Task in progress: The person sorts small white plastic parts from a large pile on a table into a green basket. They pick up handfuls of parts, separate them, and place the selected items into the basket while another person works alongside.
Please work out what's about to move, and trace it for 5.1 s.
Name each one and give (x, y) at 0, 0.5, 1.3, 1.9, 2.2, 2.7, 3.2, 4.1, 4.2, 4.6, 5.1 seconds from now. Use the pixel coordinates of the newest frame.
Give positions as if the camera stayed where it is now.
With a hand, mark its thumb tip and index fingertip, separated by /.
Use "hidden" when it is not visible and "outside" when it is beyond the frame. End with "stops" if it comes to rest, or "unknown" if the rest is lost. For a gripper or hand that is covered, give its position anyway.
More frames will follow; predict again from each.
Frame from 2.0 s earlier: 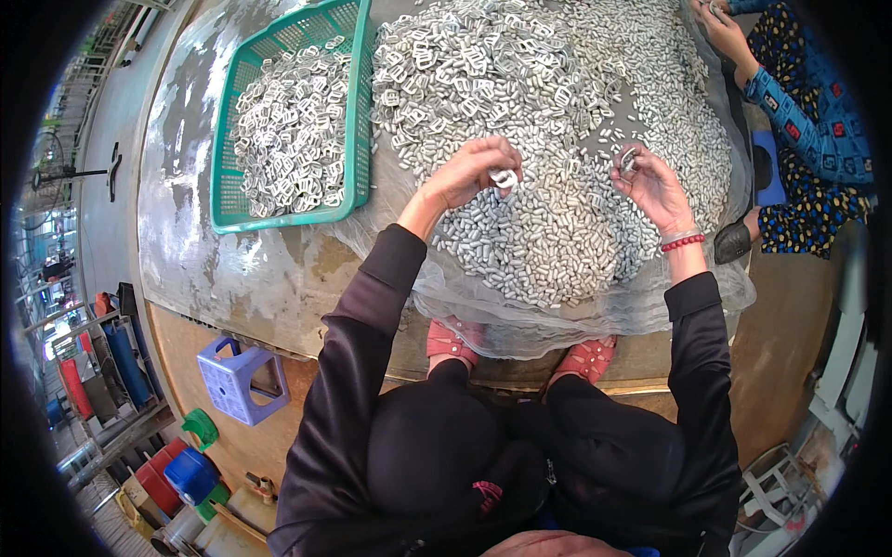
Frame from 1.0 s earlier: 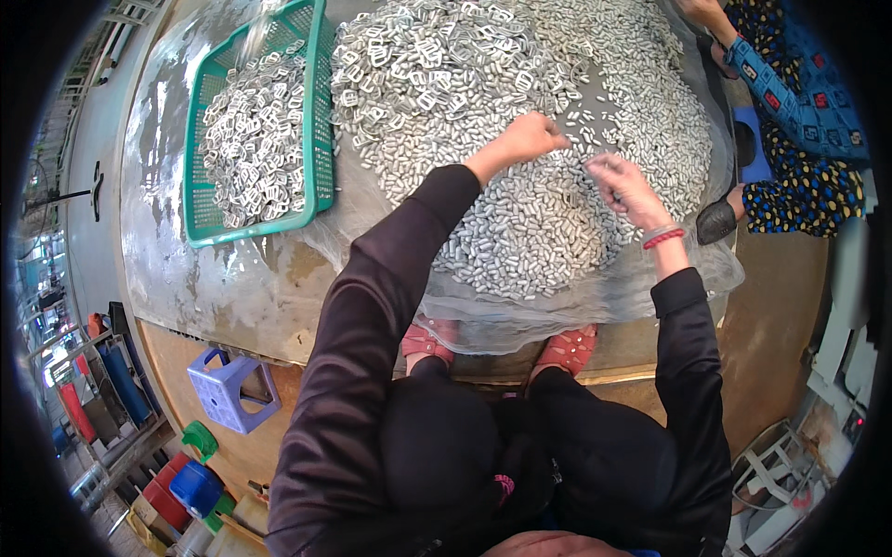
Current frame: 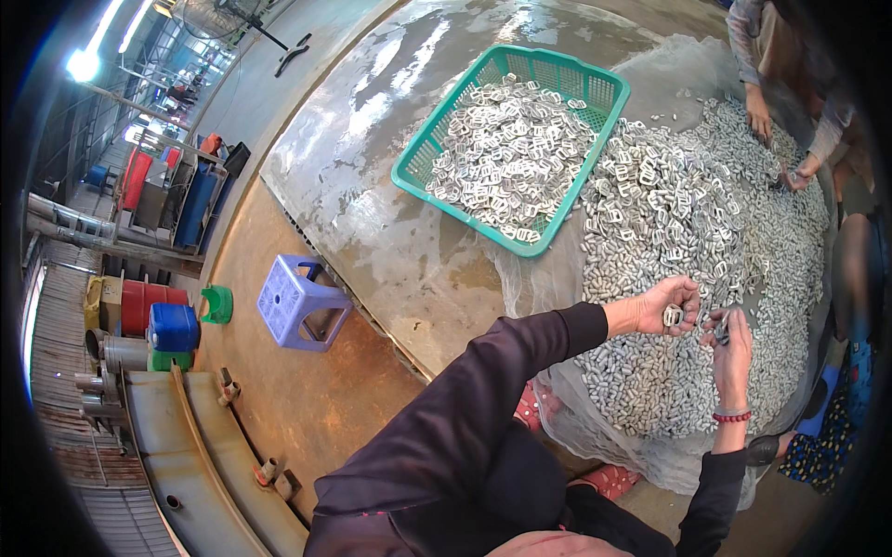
handful of white buckles: (675, 315) (651, 274) hidden hidden hidden hidden hidden hidden hidden hidden hidden
left hand: (694, 283)/(693, 306) (648, 248)/(658, 252) (624, 229)/(607, 193) (599, 204)/(579, 182) (611, 217)/(596, 195) (625, 225)/(615, 210) (662, 257)/(644, 241) (661, 302)/(679, 293) (655, 299)/(674, 294) (649, 319)/(662, 306) (644, 353)/(654, 340)
right hand: (734, 313)/(721, 317) (710, 313)/(716, 284) (719, 276)/(745, 256) (734, 288)/(744, 279) (711, 291)/(722, 283) (722, 303)/(710, 295) (718, 292)/(701, 289) (699, 343)/(713, 302) (698, 343)/(708, 305) (695, 337)/(699, 308) (649, 367)/(668, 347)

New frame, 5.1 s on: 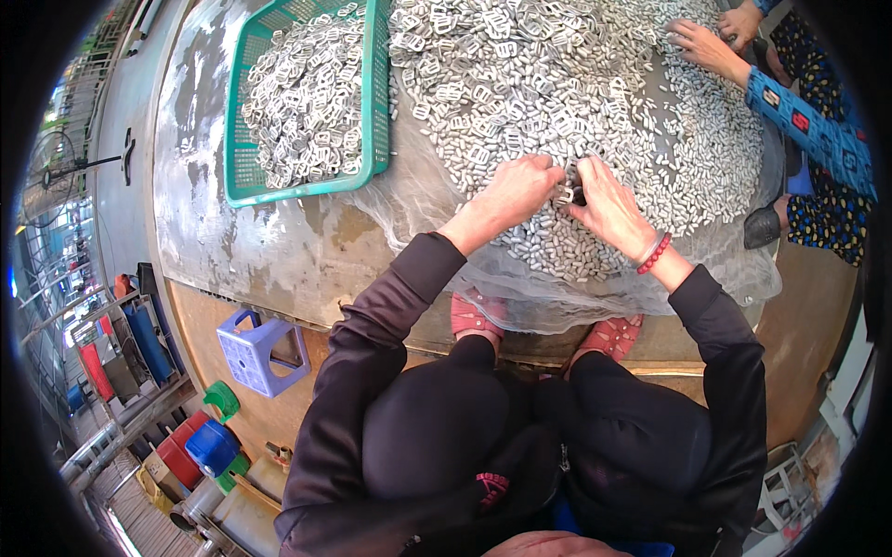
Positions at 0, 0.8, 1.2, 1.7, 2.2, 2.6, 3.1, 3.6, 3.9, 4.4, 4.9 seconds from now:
handful of white buckles: hidden hidden hidden hidden hidden (572, 129) (502, 163) (519, 148) (528, 140) hidden hidden
small bunch of white buckles: (574, 188) (578, 159) (582, 161) (571, 156) (579, 155) (587, 154) (643, 153) (627, 152) (619, 152) (611, 202) hidden
left hand: (556, 195)/(560, 176) (543, 149)/(552, 131) (564, 178)/(564, 161) (564, 168)/(552, 152) (583, 181)/(570, 163) (587, 135)/(574, 116) (524, 135)/(519, 162) (528, 156)/(514, 151) (541, 136)/(533, 128) (553, 127)/(535, 128) (593, 239)/(586, 217)
right hand: (573, 206)/(580, 174) (591, 163)/(573, 138) (592, 156)/(582, 147) (586, 158)/(572, 147) (592, 165)/(580, 162) (601, 139)/(587, 133) (639, 136)/(636, 139) (598, 166)/(606, 145) (616, 141)/(618, 149) (606, 217)/(617, 197) (615, 170)/(632, 189)

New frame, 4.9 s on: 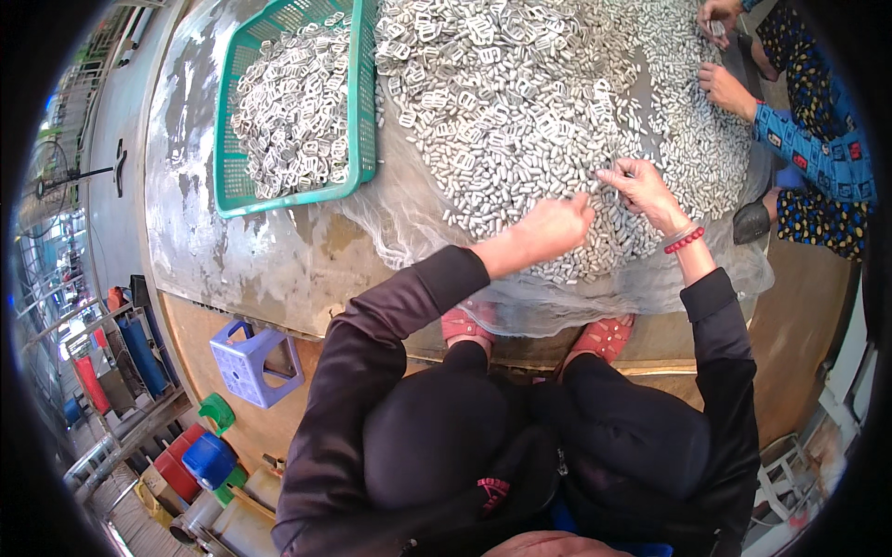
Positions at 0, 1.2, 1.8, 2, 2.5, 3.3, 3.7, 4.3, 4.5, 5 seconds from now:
handful of white buckles: hidden hidden (544, 131) (532, 123) (505, 106) (494, 106) (488, 106) (489, 102) (449, 114) hidden
small bunch of white buckles: hidden hidden (653, 177) (649, 181) (641, 189) (626, 161) (620, 150) (616, 144) (615, 142) (611, 135)
left hand: (582, 240)/(573, 219) (573, 137)/(573, 125) (561, 110)/(579, 119) (591, 171)/(580, 153) (523, 83)/(544, 85) (545, 109)/(534, 116) (492, 63)/(498, 83) (516, 110)/(522, 88) (447, 75)/(468, 91) (498, 151)/(495, 136)
right hand: (601, 171)/(618, 190) (616, 182)/(633, 177) (651, 164)/(648, 177) (633, 174)/(632, 183) (631, 170)/(626, 175) (621, 140)/(622, 157) (612, 158)/(619, 146) (589, 109)/(578, 101) (561, 131)/(570, 124) (608, 124)/(595, 118)

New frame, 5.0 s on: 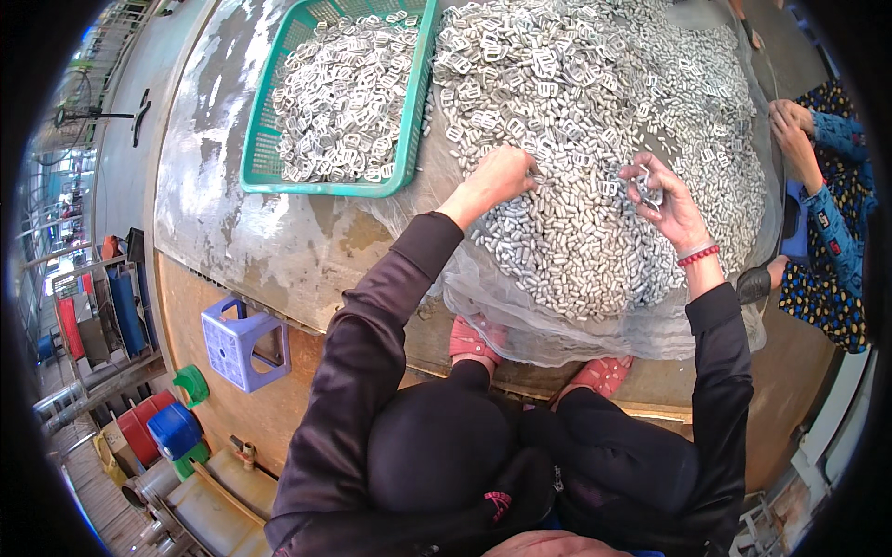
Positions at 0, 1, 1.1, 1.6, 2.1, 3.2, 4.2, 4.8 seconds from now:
handful of white buckles: hidden hidden (505, 173) (563, 204) (330, 84) hidden hidden hidden
small bunch of white buckles: (647, 188) (618, 188) (619, 184) hidden hidden hidden hidden hidden
left hand: (536, 182)/(536, 167) (516, 190)/(506, 176) (523, 184)/(514, 175) (552, 168)/(582, 175) (313, 66)/(324, 58) (559, 188)/(567, 170) (512, 139)/(519, 120) (519, 162)/(501, 170)
right hand: (647, 177)/(635, 170) (612, 193)/(614, 181) (612, 187)/(616, 181) (569, 198)/(556, 159) (622, 159)/(619, 121) (624, 208)/(623, 199) (579, 171)/(581, 168) (584, 206)/(587, 194)

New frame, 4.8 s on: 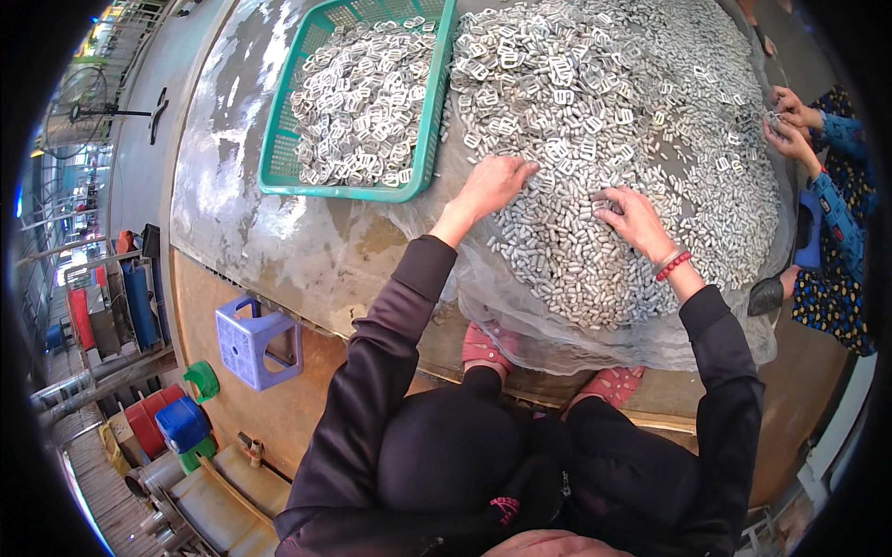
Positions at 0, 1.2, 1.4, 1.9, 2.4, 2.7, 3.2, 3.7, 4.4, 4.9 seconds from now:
handful of white buckles: hidden hidden hidden (578, 168) (580, 157) (582, 150) (556, 148) (532, 147) hidden hidden
small bunch of white buckles: (604, 206) (628, 204) (628, 207) (628, 213) (631, 209) (632, 207) (697, 204) hidden hidden hidden
left hand: (535, 170)/(517, 178) (576, 155)/(569, 145) (567, 174)/(555, 156) (607, 176)/(607, 168) (618, 201)/(604, 198) (604, 121)/(608, 131) (611, 182)/(614, 174) (531, 111)/(541, 136) (574, 164)/(562, 153) (547, 132)/(554, 129)
right hand: (599, 215)/(603, 203) (628, 205)/(622, 185) (652, 193)/(646, 168) (619, 223)/(618, 211) (655, 196)/(650, 179) (620, 212)/(622, 204) (695, 177)/(688, 179) (639, 203)/(641, 196) (595, 143)/(610, 113) (610, 202)/(608, 188)

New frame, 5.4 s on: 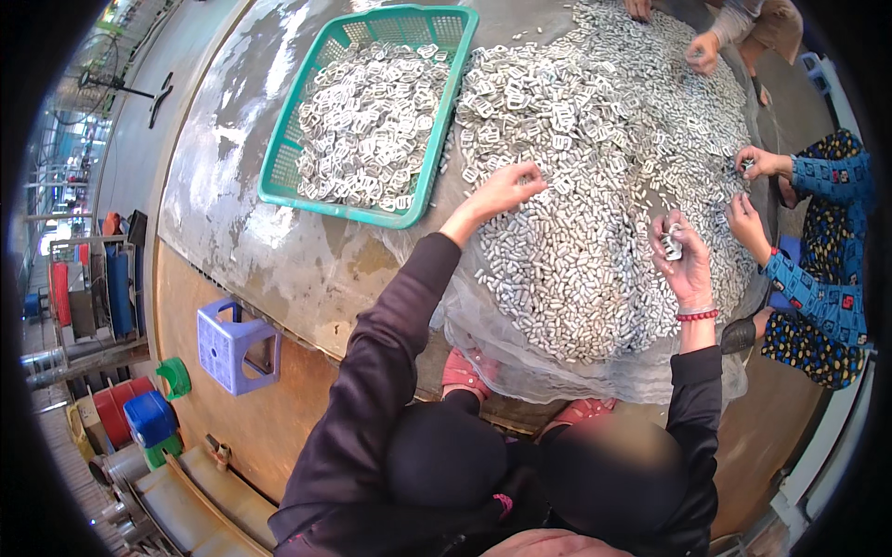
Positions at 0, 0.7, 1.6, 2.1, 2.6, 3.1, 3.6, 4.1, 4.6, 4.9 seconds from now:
handful of white buckles: hidden (512, 219) (531, 220) (542, 220) (524, 214) hidden hidden hidden hidden hidden
scoop of pellets and buckles: hidden hidden hidden hidden hidden hidden hidden (578, 226) (608, 231) (605, 228)
left hand: (544, 186)/(535, 191) (540, 200)/(538, 212) (563, 196)/(552, 187) (551, 191)/(565, 195) (513, 169)/(529, 181) (413, 121)/(411, 106) (526, 190)/(513, 158) (566, 233)/(566, 208) (595, 201)/(601, 204) (589, 197)/(595, 202)
right hand: (672, 228)/(669, 225) (606, 220)/(611, 210) (581, 246)/(591, 234) (635, 199)/(627, 196) (601, 202)/(600, 179) (613, 189)/(633, 176) (604, 227)/(606, 208) (585, 250)/(590, 218) (639, 253)/(626, 212) (637, 237)/(622, 210)

